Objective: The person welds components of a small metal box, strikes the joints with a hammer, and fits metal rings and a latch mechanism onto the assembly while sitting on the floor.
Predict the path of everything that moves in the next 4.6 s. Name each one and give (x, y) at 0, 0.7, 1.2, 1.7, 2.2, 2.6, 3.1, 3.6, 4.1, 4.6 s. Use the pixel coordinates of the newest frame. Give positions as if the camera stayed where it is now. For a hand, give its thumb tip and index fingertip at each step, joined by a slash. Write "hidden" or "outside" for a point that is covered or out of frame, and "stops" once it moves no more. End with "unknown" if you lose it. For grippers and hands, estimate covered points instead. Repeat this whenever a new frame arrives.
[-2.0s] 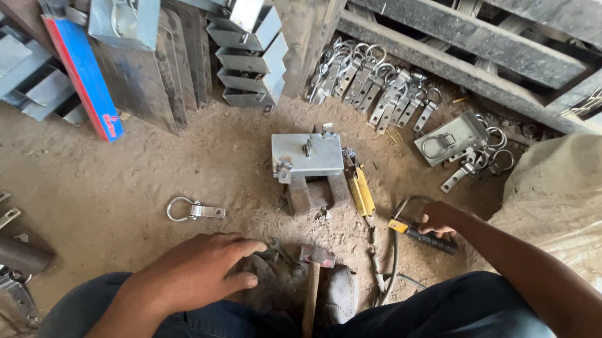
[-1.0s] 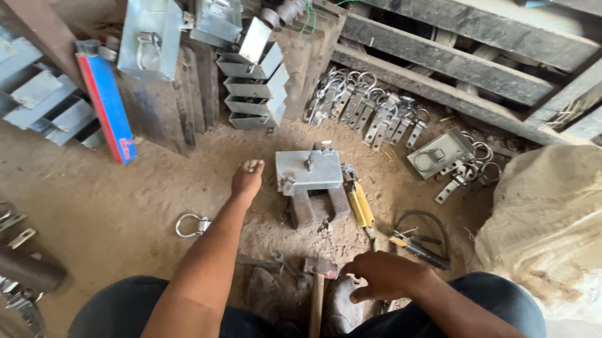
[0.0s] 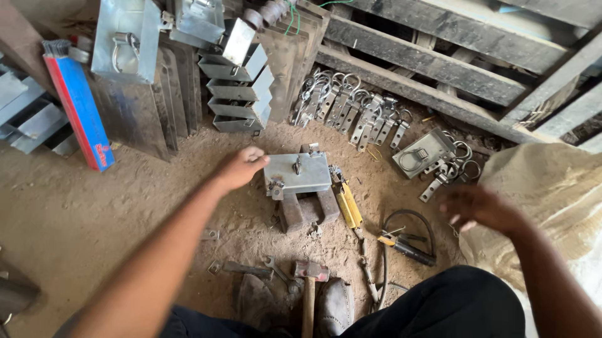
yellow and black welding electrode holder: (407, 249) (406, 253) (459, 164) (374, 168) (353, 178) stops
left hand: (268, 159)/(263, 157) (253, 271)/(255, 246) (258, 275)/(257, 247) (243, 274)/(241, 250) (242, 278)/(246, 247) (249, 280)/(254, 247) (245, 285)/(252, 253) (251, 286)/(252, 254) stops
right hand: (446, 221)/(446, 199) (408, 263)/(411, 245) (455, 180)/(454, 167) (361, 180)/(368, 169) (354, 196)/(360, 175) stops

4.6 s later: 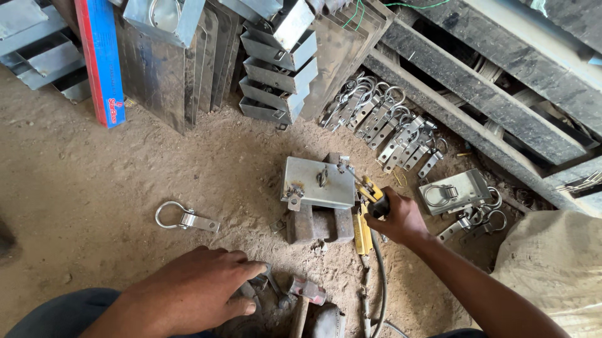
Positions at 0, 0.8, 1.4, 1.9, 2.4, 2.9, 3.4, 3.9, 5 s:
yellow and black welding electrode holder: (377, 200) (374, 203) (376, 205) (375, 203) (391, 191) (409, 234) (416, 257) (438, 268) (438, 268)
left hand: (251, 313)/(258, 269) (247, 311)/(257, 268) (245, 305)/(256, 271) (251, 306)/(258, 268) (247, 306)/(256, 267) (239, 314)/(249, 272) (243, 314)/(252, 270) (248, 306)/(258, 263) (275, 163)/(271, 172)
right hand: (368, 215)/(379, 199) (368, 218)/(376, 200) (369, 225)/(378, 212) (366, 221)/(377, 200) (376, 210)/(393, 188) (401, 244)/(413, 231) (416, 268)/(415, 255) (449, 243)/(450, 236) (357, 336)/(341, 299)

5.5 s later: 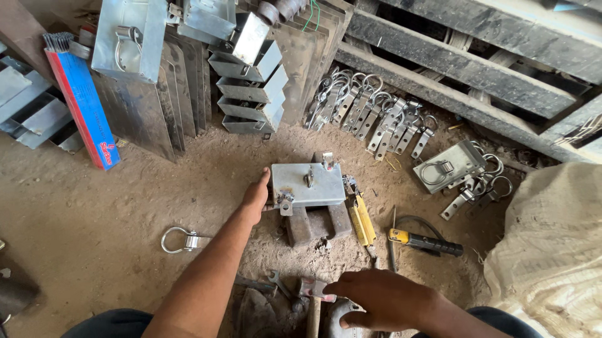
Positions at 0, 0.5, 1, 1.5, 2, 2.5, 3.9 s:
metal box with ring and welded tabs: (308, 184) (312, 176) (308, 172) (271, 222) (266, 253) (295, 239) (458, 153)
left hand: (267, 169)/(276, 186) (278, 171)/(284, 170) (313, 159)/(308, 145) (299, 204)/(291, 182) (262, 213)/(264, 201) (279, 226)/(284, 220) (255, 253)/(264, 229)
right hand: (344, 326)/(326, 293) (350, 301)/(337, 269) (431, 327)/(369, 258) (387, 312)/(361, 269) (394, 304)/(386, 269) (340, 307)/(342, 260) (464, 152)/(465, 148)

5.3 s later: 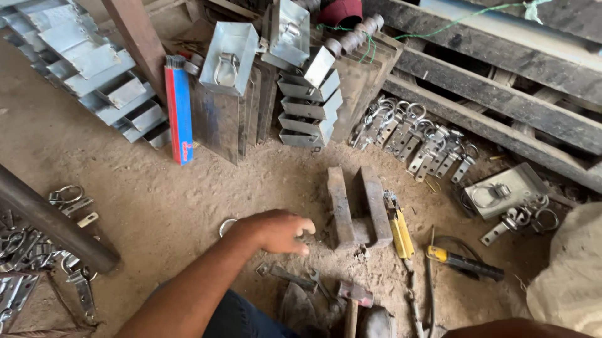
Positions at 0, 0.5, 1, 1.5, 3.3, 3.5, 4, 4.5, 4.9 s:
plain slotted metal box: hidden hidden hidden hidden hidden (303, 198) (368, 237) (359, 205) (351, 206)
left hand: (304, 253)/(310, 231) (304, 247)/(310, 221) (288, 222)/(292, 199) (163, 117)/(157, 106) unknown
right hand: (446, 270)/(441, 238) (445, 256)/(450, 223) (426, 207)/(436, 178) (404, 199)/(398, 174) (412, 235)/(404, 197) (386, 267)/(399, 206) (376, 264)/(362, 255) (363, 226)/(367, 223) (351, 226)/(356, 224)

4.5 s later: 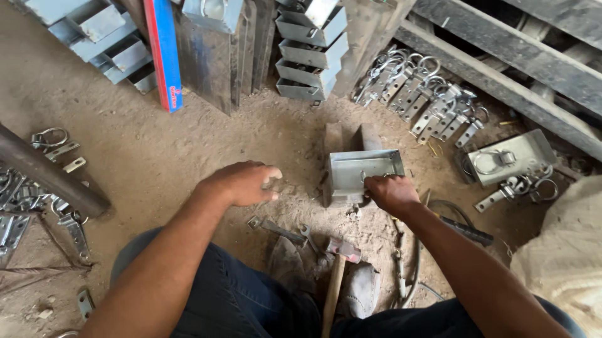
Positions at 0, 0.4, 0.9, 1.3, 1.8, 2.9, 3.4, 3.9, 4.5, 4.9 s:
plain slotted metal box: (366, 172) (356, 173) (333, 175) (324, 205) (316, 210) (347, 189) (340, 186) (305, 175) (361, 185) (370, 177)
left hand: (274, 199)/(277, 178) (272, 198)/(277, 175) (283, 197)/(294, 154) (302, 228)/(323, 181) (301, 225)/(311, 194) (306, 204)/(311, 175) unknown
right hand: (367, 194)/(372, 191) (354, 193)/(360, 191) (338, 192)/(337, 184) (332, 217)/(329, 197) (327, 233)/(320, 190) (364, 201)/(359, 170) (352, 196)/(348, 165) (322, 186)/(319, 159) (370, 198)/(363, 162) (377, 189)/(358, 154)

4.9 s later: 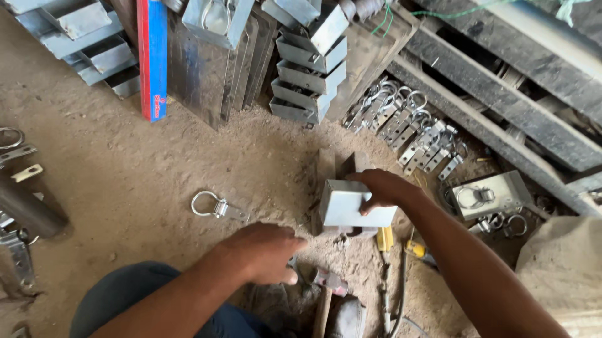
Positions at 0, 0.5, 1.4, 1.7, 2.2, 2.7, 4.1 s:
plain slotted metal box: (357, 204) (355, 146) (361, 187) (356, 192) stops
red-headed hammer with wooden handle: (326, 297) (326, 297) (326, 297) (326, 297) (326, 297) (330, 303) (427, 241)
left hand: (291, 283)/(296, 251) (294, 272)/(297, 245) (285, 270)/(294, 238) (286, 260)/(293, 230) (281, 250)/(291, 215) (278, 218)/(277, 207) (281, 243)/(292, 241)
right hand: (364, 217)/(346, 179) (368, 162)/(356, 136) (365, 218)/(359, 194) (360, 220)/(356, 204) (353, 222)/(360, 210) (312, 329)/(337, 316) (412, 291)/(417, 266)

